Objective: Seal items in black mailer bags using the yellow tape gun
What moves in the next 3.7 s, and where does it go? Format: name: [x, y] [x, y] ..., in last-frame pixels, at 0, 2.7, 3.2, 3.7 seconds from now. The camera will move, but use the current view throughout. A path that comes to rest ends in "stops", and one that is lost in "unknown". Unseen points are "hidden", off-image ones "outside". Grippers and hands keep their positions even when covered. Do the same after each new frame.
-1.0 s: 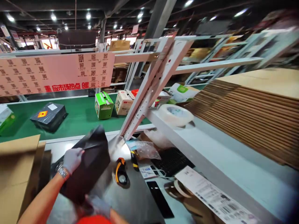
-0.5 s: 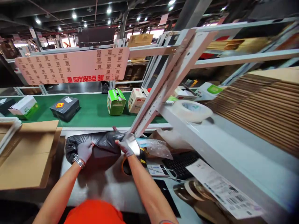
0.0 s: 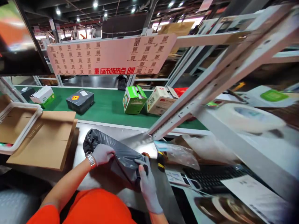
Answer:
black mailer bag parcel: [117, 157] [114, 166] [114, 166] [103, 153]
yellow tape gun: [145, 156] hidden [100, 143] [109, 145]

